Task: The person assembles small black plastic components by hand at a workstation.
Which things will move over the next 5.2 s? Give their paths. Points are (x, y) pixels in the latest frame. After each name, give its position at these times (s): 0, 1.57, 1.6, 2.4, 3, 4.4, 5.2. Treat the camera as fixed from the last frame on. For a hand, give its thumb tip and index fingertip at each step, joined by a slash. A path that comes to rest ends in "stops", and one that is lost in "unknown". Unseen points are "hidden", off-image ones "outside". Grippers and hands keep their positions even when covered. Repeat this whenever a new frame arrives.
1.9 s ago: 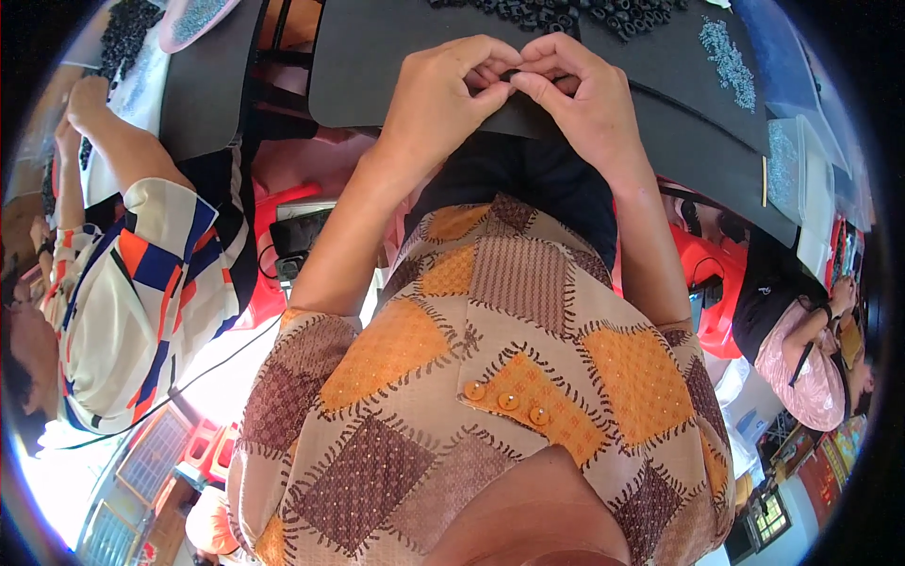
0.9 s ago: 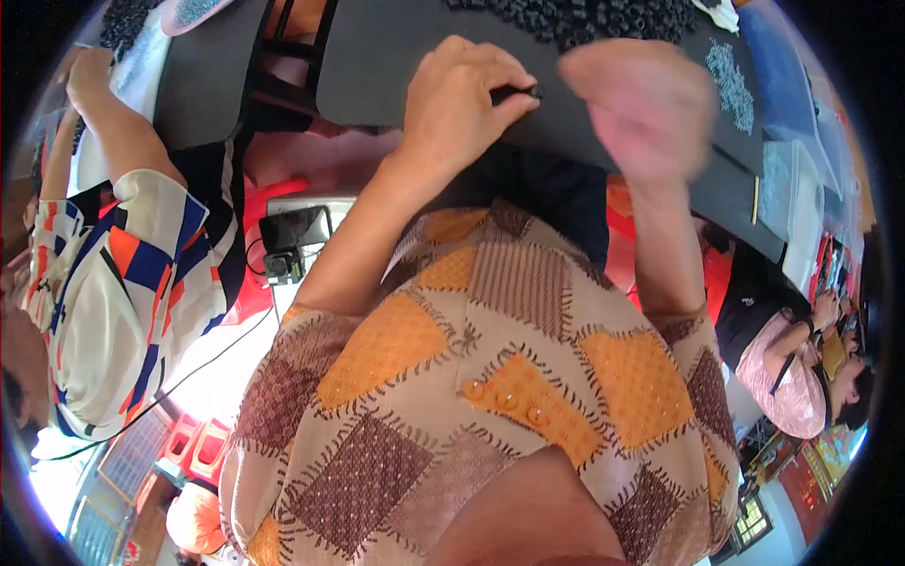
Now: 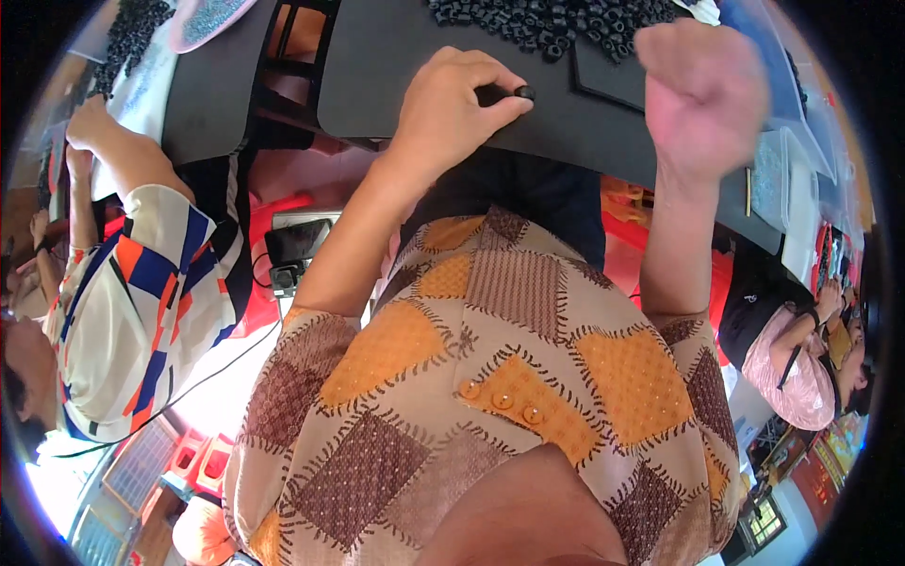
small metal spring: hidden hidden hidden (706, 109) (673, 88) (644, 66) (648, 61)
left hand: (516, 106)/(512, 88) (527, 92)/(520, 138) (531, 91)/(530, 130) unknown
right hand: (659, 58)/(644, 59) (649, 123)/(649, 119) (672, 121)/(673, 117) (711, 115)/(716, 110) (679, 97)/(683, 94) (652, 72)/(649, 63) (656, 73)/(658, 66)

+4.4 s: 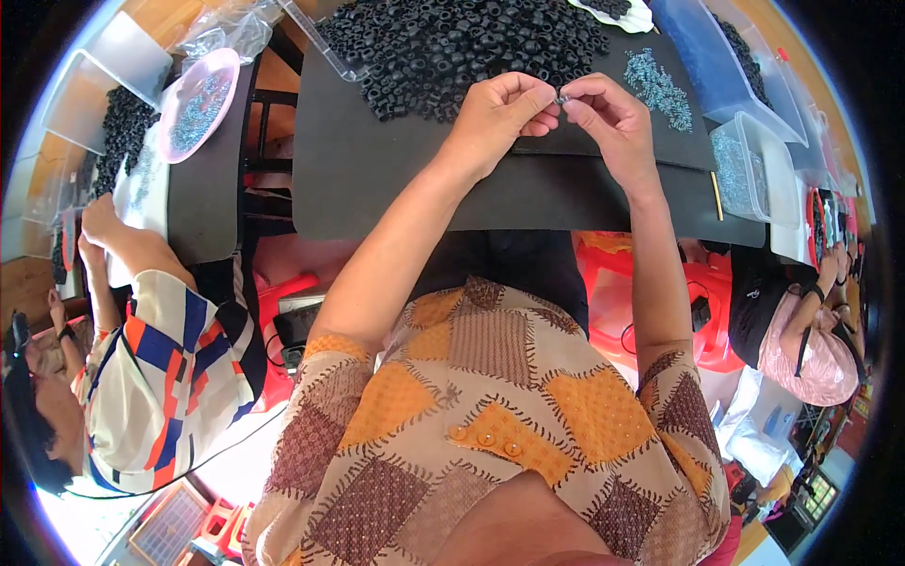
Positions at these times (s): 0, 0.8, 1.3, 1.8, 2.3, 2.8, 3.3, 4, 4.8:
small metal spring: (560, 100) (562, 94) (583, 81) (573, 101) (575, 99) (572, 99) (568, 93) (571, 109) (565, 96)
left hand: (549, 90)/(553, 95) (551, 89)/(555, 98) (556, 99)/(553, 84) (559, 96)/(568, 105) (564, 100)/(570, 101) (563, 105)/(567, 99) (560, 102)/(566, 97) (558, 101)/(568, 118) (550, 97)/(560, 82)
right hand: (568, 104)/(565, 95) (574, 104)/(572, 96) (593, 88)/(591, 80) (583, 104)/(583, 101) (588, 106)/(583, 96) (579, 107)/(571, 94) (593, 87)/(577, 73) (584, 110)/(578, 100) (572, 105)/(572, 96)

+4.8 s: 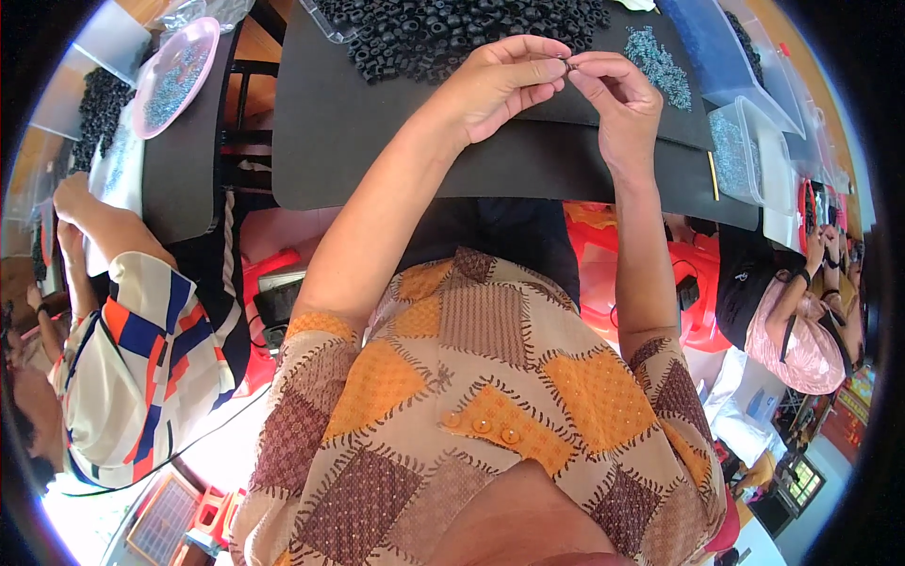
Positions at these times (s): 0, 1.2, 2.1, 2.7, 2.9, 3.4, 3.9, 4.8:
small metal spring: (570, 65) (602, 60) (577, 72) (563, 79) (498, 92) (453, 117) (468, 108) hidden
round black plastic housing: hidden hidden hidden (459, 30) (464, 71) (447, 106) (430, 115) (452, 132)
left hand: (555, 65)/(565, 51) (550, 67)/(558, 57) (475, 4)/outside (448, 37)/(470, 36) (458, 77)/(477, 77) (452, 122)/(460, 90) (436, 131)/(439, 107) (453, 148)/(456, 126)
right hand: (577, 74)/(577, 65) (601, 72)/(609, 66) (585, 78)/(587, 71) (570, 84)/(568, 70) (512, 97)/(501, 67) (471, 121)/(461, 116) (476, 114)/(470, 106) (465, 138)/(466, 128)

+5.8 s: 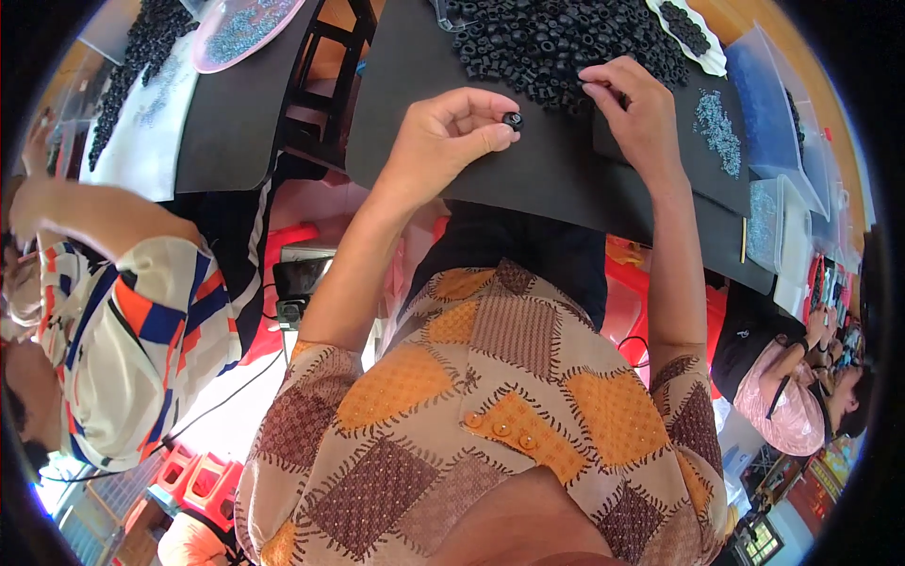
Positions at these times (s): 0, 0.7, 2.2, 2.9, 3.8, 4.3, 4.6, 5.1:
round black plastic housing: (512, 120) (501, 117) (544, 152) (543, 159) (535, 155) (531, 150) (529, 142) (538, 158)
small black plastic insert: (581, 79) (577, 84) (556, 157) (552, 163) (547, 162) (545, 158) (553, 150) (546, 163)
left hand: (507, 134)/(510, 105) (499, 127)/(506, 108) (538, 164)/(546, 138) (534, 166)/(545, 144) (522, 164)/(535, 139) (523, 161)/(532, 134) (518, 154)/(529, 127) (531, 170)/(540, 142)
right hand: (591, 88)/(586, 72) (580, 86)/(575, 78) (565, 165)/(562, 153) (558, 171)/(556, 163) (554, 172)/(558, 163) (550, 169)/(553, 159) (554, 163)/(560, 152) (550, 172)/(555, 159)

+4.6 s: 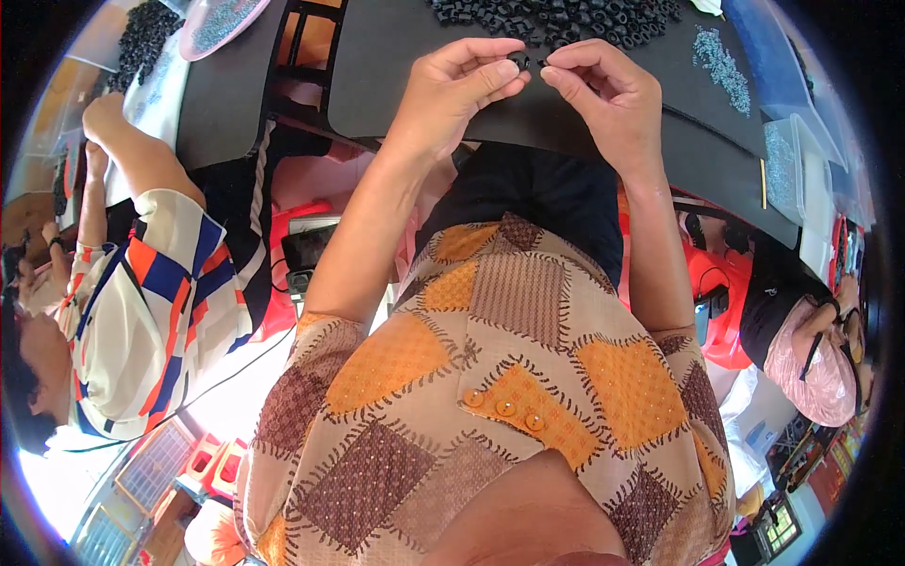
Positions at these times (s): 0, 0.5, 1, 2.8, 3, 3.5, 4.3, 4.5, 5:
round black plastic housing: (518, 59) (529, 74) (526, 82) (522, 97) (514, 86) (526, 70) (534, 73) (533, 75) (538, 84)
left hand: (506, 70)/(516, 46) (523, 86)/(529, 59) (521, 94)/(528, 73) (519, 108)/(521, 87) (513, 100)/(511, 81) (512, 76)/(518, 60) (516, 82)/(525, 70) (517, 80)/(527, 76) (519, 87)/(531, 87)
right hand: (546, 76)/(550, 65) (544, 87)/(547, 73) (537, 91)/(540, 81) (539, 100)/(540, 92) (535, 106)/(536, 74) (535, 92)/(537, 67) (549, 96)/(555, 80) (550, 97)/(555, 82) (557, 101)/(560, 85)

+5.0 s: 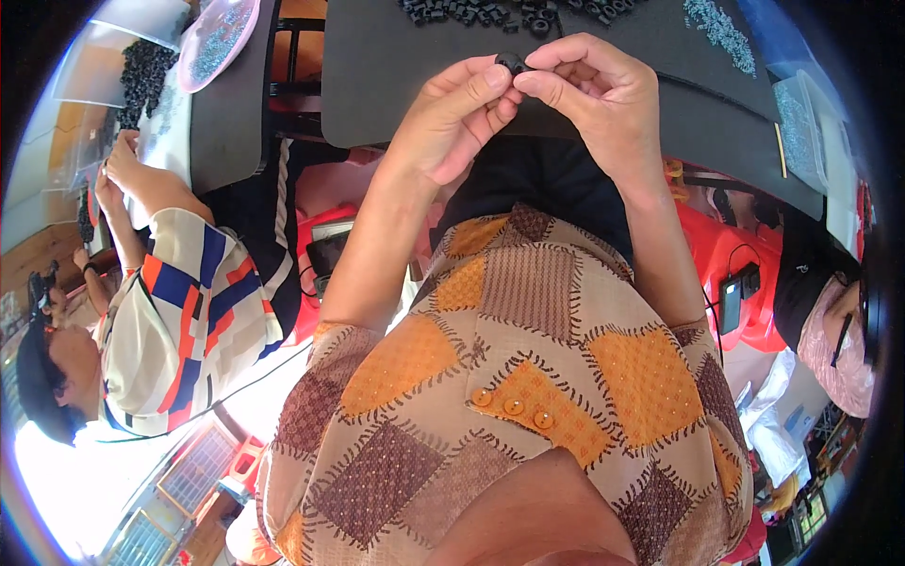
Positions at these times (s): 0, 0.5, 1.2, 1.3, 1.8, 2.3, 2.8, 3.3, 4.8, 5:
round black plastic housing: (508, 64) (511, 64) (507, 74) (503, 76) (504, 86) (507, 88) (495, 93) (522, 93) hidden (534, 92)
left hand: (488, 71)/(502, 69) (497, 80)/(505, 64) (504, 90)/(499, 71) (501, 90)/(495, 73) (499, 97)/(497, 79) (504, 98)/(499, 79) (516, 100)/(507, 83) (527, 103)/(520, 85) (530, 108)/(520, 91) (520, 103)/(511, 86)
right hand: (530, 79)/(531, 62) (533, 81)/(536, 64) (522, 88)/(525, 77) (519, 89)/(524, 76) (517, 93)/(516, 72) (522, 89)/(521, 75) (521, 89)/(530, 86) (622, 80)/(601, 101) (523, 83)/(560, 103) (671, 56)/(656, 70)

